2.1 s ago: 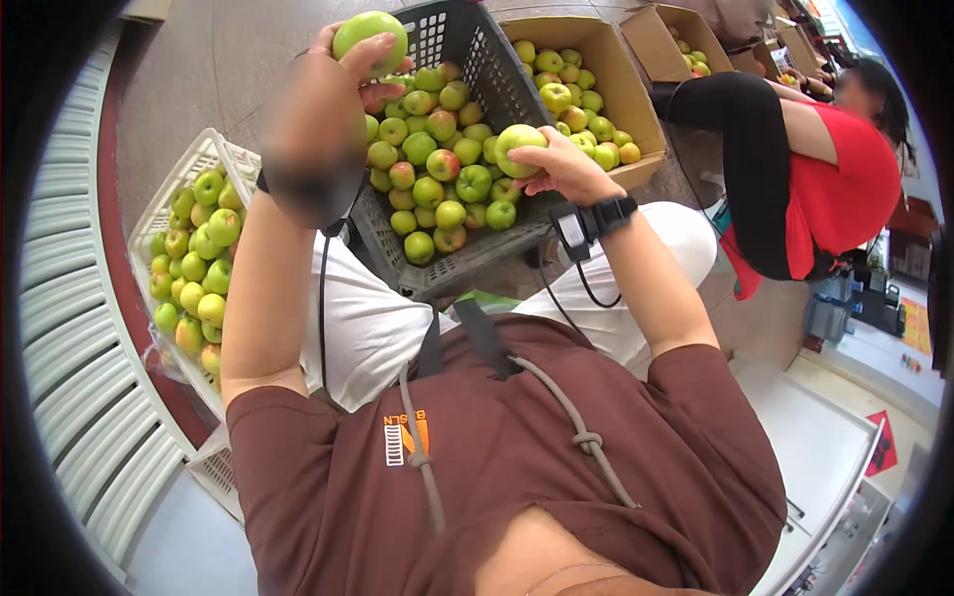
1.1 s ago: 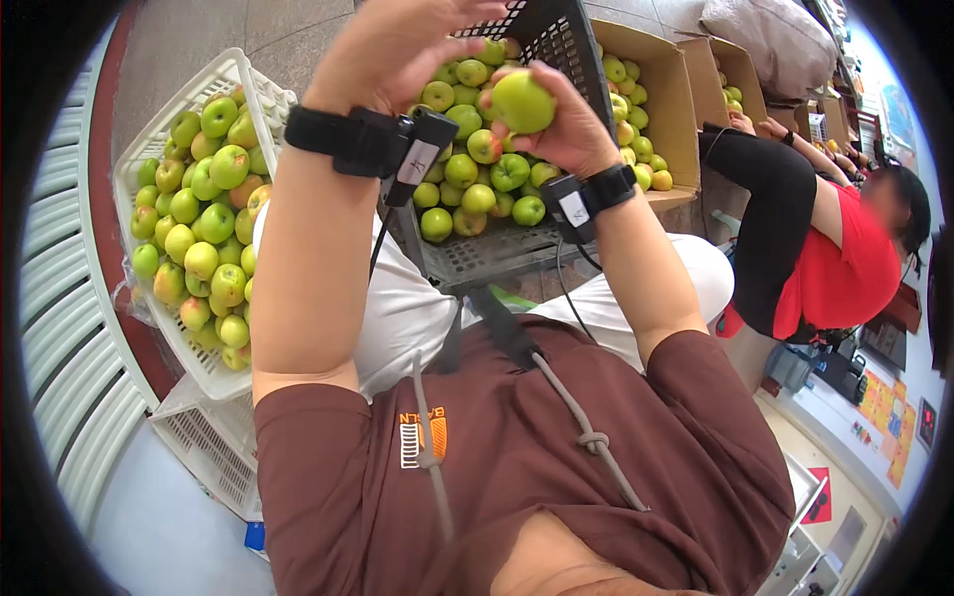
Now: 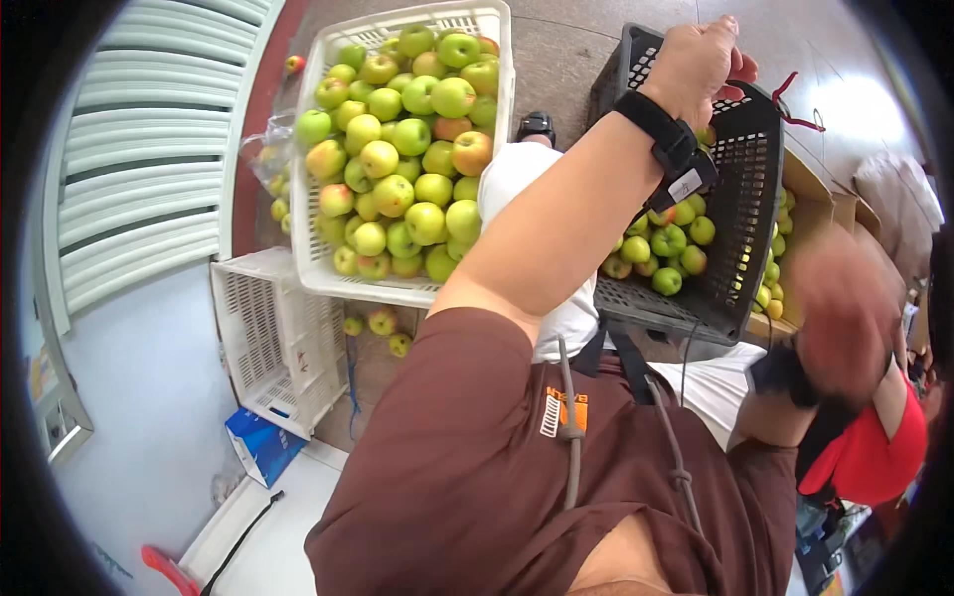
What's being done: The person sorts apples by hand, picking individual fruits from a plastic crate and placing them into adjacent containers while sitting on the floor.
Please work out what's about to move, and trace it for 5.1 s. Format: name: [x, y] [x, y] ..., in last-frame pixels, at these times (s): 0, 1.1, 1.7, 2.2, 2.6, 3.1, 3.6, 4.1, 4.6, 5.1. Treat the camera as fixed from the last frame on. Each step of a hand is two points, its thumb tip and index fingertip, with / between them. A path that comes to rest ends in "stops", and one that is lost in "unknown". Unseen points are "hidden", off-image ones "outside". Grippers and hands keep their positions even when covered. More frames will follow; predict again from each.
yellow-green apple with orange blush: hidden hidden hidden hidden hidden hidden [428, 111] [688, 319] [741, 129] [696, 182]
light green apple: hidden hidden hidden hidden hidden hidden [426, 91] [717, 299] [702, 253] [670, 278]
left hand: [729, 26]/[736, 52] [707, 35]/[710, 60] outside [463, 143]/[470, 111] [457, 127]/[446, 115] [456, 123]/[455, 119] [436, 120]/[416, 97] [694, 347]/[699, 268] [766, 126]/[761, 117] [778, 57]/[766, 55]
right hand: [855, 292]/[836, 275] outside [639, 269]/[647, 262] [628, 275]/[632, 275] [624, 276]/[629, 273] [621, 278]/[627, 277] [621, 275]/[626, 272] [698, 253]/[656, 234] [704, 238]/[698, 236] [654, 264]/[651, 251]

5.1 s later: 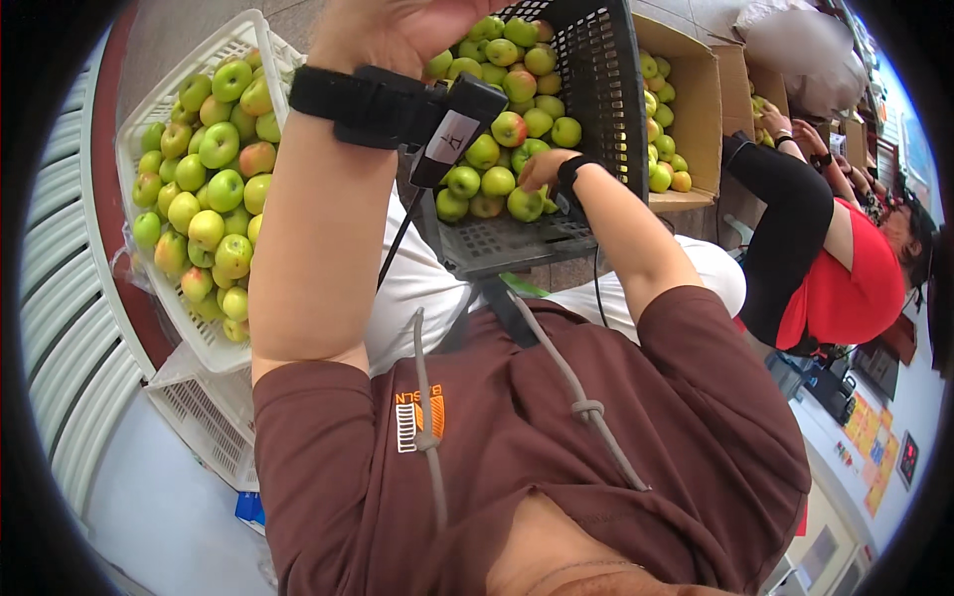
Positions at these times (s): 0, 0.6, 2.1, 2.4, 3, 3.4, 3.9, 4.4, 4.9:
yellow-green apple with orange blush: [504, 99] [492, 157] hidden hidden hidden hidden hidden hidden hidden
yellow-green apple: hidden hidden [262, 288] [262, 288] [261, 270] [232, 392] [594, 169] [491, 204] [488, 202]
yellow-green apple: hidden hidden [225, 282] [225, 282] [224, 274] [201, 458] [536, 91] [496, 97] [478, 101]
left hand: outside outside [131, 239]/[134, 226] [256, 278]/[223, 251] [281, 265]/[241, 245] [193, 431]/[198, 318] [513, 52]/[546, 32] outside outside
right hand: [521, 188]/[516, 174] [484, 159]/[472, 145] [462, 231]/[479, 228] [464, 231]/[481, 227] [463, 230]/[480, 228] [468, 229]/[468, 196] [583, 138]/[565, 128] [494, 213]/[484, 183] [489, 61]/[451, 73]

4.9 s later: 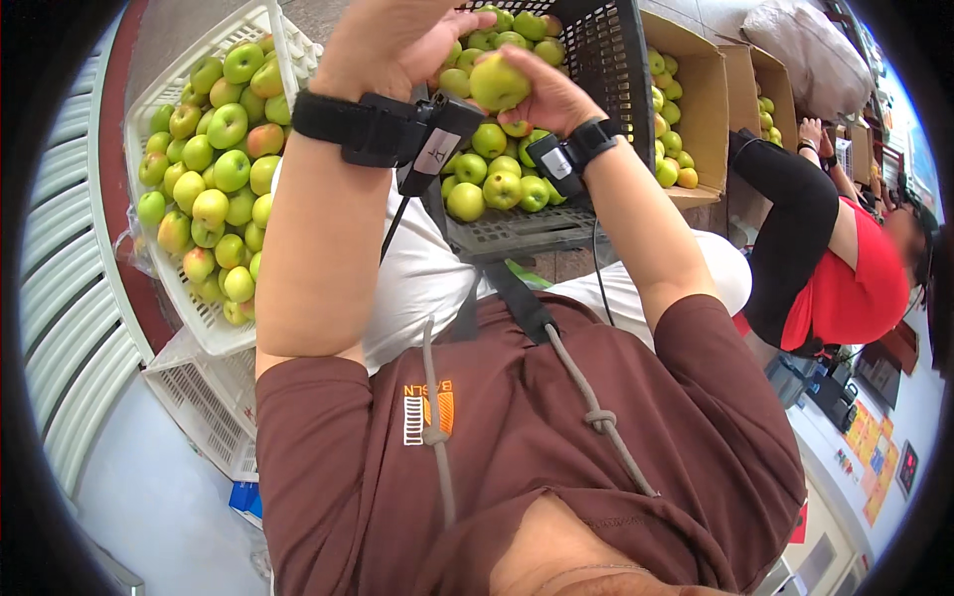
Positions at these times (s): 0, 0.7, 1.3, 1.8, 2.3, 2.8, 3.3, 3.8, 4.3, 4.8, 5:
bright green apple: [152, 209] [152, 209] [152, 209] [152, 209] [152, 209] [200, 197] [304, 182] [514, 186] [577, 164] hidden hidden
green apple with faint blush: hidden hidden hidden hidden hidden hidden hidden [508, 86] outside outside outside
left hand: outside outside [117, 173]/[124, 163] [163, 243]/[151, 244] [168, 177]/[138, 170] [172, 164]/[154, 158] [130, 152]/[132, 146] [523, 92]/[511, 51] outside outside outside
right hand: [511, 44]/[472, 56] [486, 168]/[487, 167] [473, 220]/[489, 218] [480, 218]/[493, 221] [477, 225]/[491, 227] [464, 234]/[480, 234] [452, 221]/[463, 219] [508, 181]/[492, 121] [537, 140]/[535, 124] [548, 171]/[555, 161] [541, 136]/[546, 128]

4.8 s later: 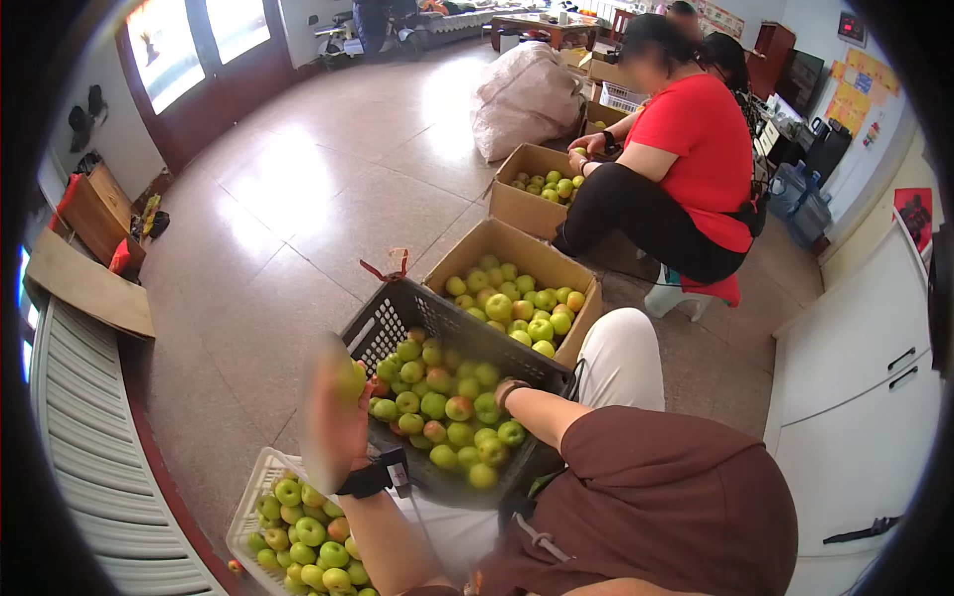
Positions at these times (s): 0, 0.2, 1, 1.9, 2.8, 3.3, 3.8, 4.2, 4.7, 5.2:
pale yellow apple: [330, 585] [330, 585] [330, 585] [330, 585] [330, 585] [330, 585] [330, 585] [331, 582] [410, 511] [505, 380]
yellow apple with orange blush: hidden hidden hidden hidden hidden hidden [361, 592] [359, 584] [432, 546] [364, 406]
left hand: [319, 377]/[326, 356] [335, 370]/[339, 359] [343, 375]/[351, 369] [331, 368]/[340, 365] outside outside [325, 580]/[336, 582] [329, 565]/[323, 570] [424, 509]/[390, 473] [326, 371]/[342, 366]
right hand: [507, 411]/[506, 400] [477, 403]/[477, 394] [483, 393]/[483, 381] [488, 421]/[482, 414] [490, 464]/[499, 455] [491, 464]/[500, 455] [492, 465]/[500, 456] [491, 466]/[499, 457] [427, 449]/[407, 460] [495, 378]/[498, 372]

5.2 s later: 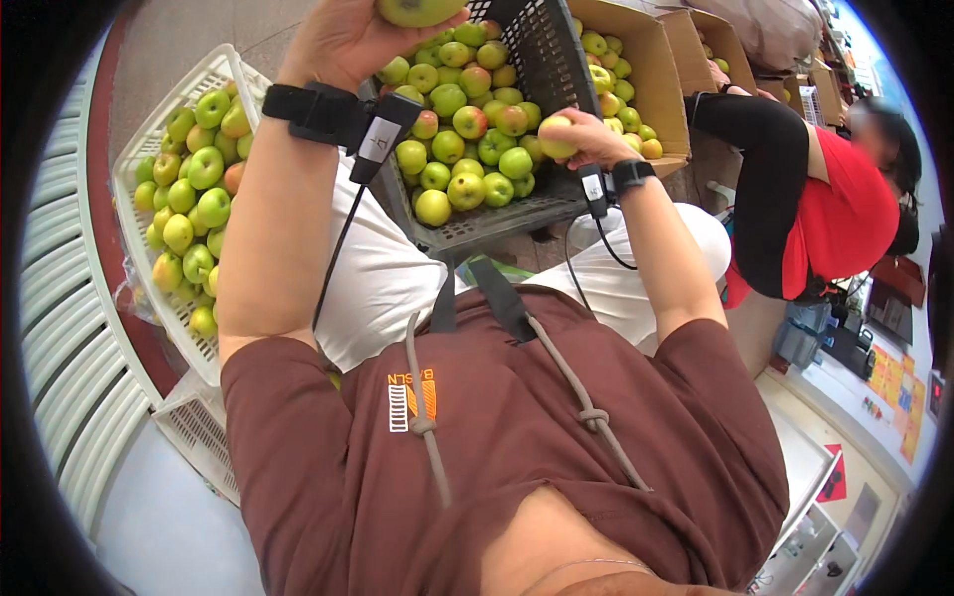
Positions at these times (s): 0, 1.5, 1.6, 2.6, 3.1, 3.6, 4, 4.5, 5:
yellow apple with orange blush: [420, 6] hidden hidden [466, 144] [451, 162] stops
large green apple: [254, 300] [254, 300] [254, 300] [254, 300] [254, 300] [254, 300] [254, 300] [255, 296] [230, 283]
orange-red and green apple: hidden hidden hidden hidden hidden [217, 370] [227, 350] [235, 333] [242, 322]
left hand: outside outside outside outside outside outside [140, 252]/[150, 249] [263, 298]/[237, 283] [242, 294]/[227, 282]
right hand: [547, 127]/[548, 125] [424, 179]/[425, 159] [429, 176]/[431, 158] [472, 130]/[469, 146] [471, 156]/[470, 160] [449, 206]/[462, 204] [447, 205]/[460, 203] stops

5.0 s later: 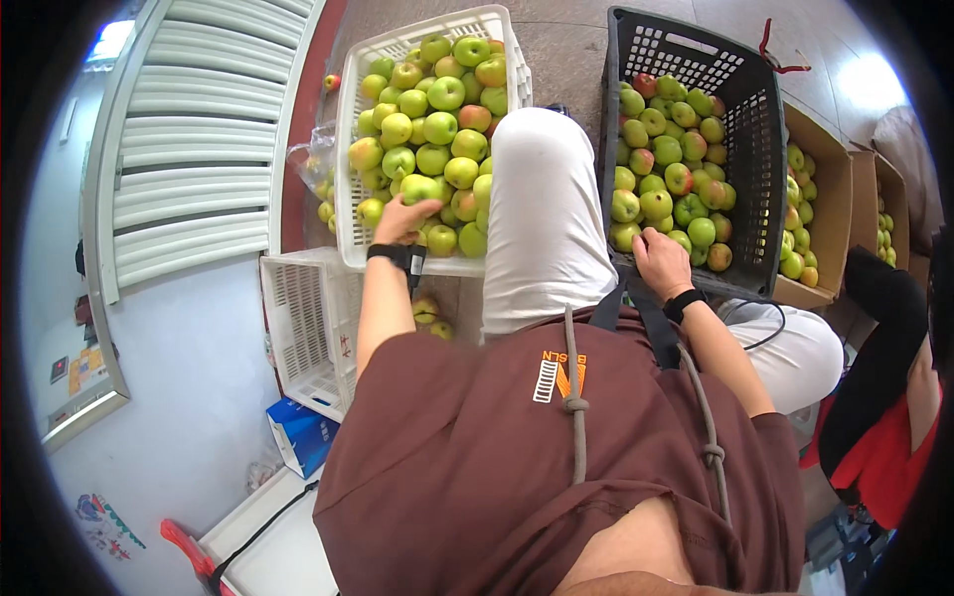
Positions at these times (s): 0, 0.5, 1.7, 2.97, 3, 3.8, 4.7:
large green apple: [422, 192] [435, 158] [597, 209] [685, 203] stops
orange-red and green apple: [407, 231] [500, 158] [654, 243] stops
green apple with red blush: hidden hidden [713, 194] [713, 194] [713, 194] [712, 193] [808, 196]
left hand: [427, 207]/[414, 192] [391, 194]/[474, 130] [607, 215]/[629, 188] [610, 212]/[606, 229] [615, 201]/[607, 223] [711, 93]/[707, 82] [729, 104]/[720, 89]
right hand: [633, 234]/[644, 240] [646, 209]/[649, 188] [664, 226]/[664, 218] [643, 244]/[645, 246] [642, 244]/[645, 246] [724, 182]/[723, 180] [815, 175]/[809, 188]

